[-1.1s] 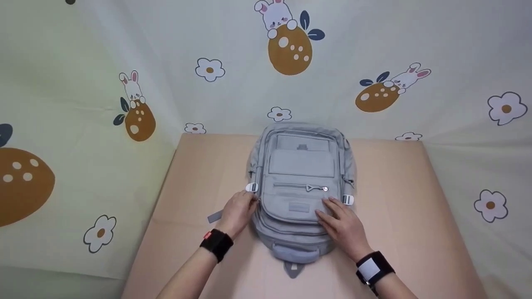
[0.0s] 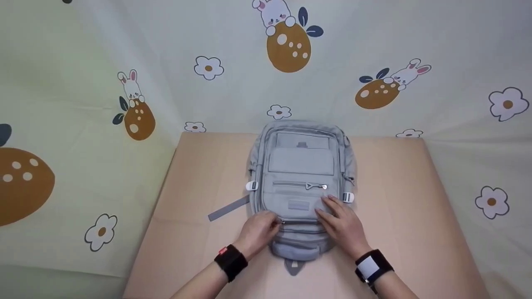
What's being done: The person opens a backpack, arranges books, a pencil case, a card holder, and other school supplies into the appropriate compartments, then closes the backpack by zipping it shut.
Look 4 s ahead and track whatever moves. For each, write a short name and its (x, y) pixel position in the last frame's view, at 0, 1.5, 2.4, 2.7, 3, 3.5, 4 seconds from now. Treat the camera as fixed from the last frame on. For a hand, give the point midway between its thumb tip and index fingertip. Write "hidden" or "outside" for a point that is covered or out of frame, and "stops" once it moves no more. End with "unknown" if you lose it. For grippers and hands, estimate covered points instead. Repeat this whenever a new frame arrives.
left hand: (276, 227) (310, 229) (304, 220) (306, 221) (321, 218) (327, 212) (324, 212)
right hand: (315, 216) (319, 225) (324, 224) (340, 218) (341, 218) (339, 217) (343, 202)

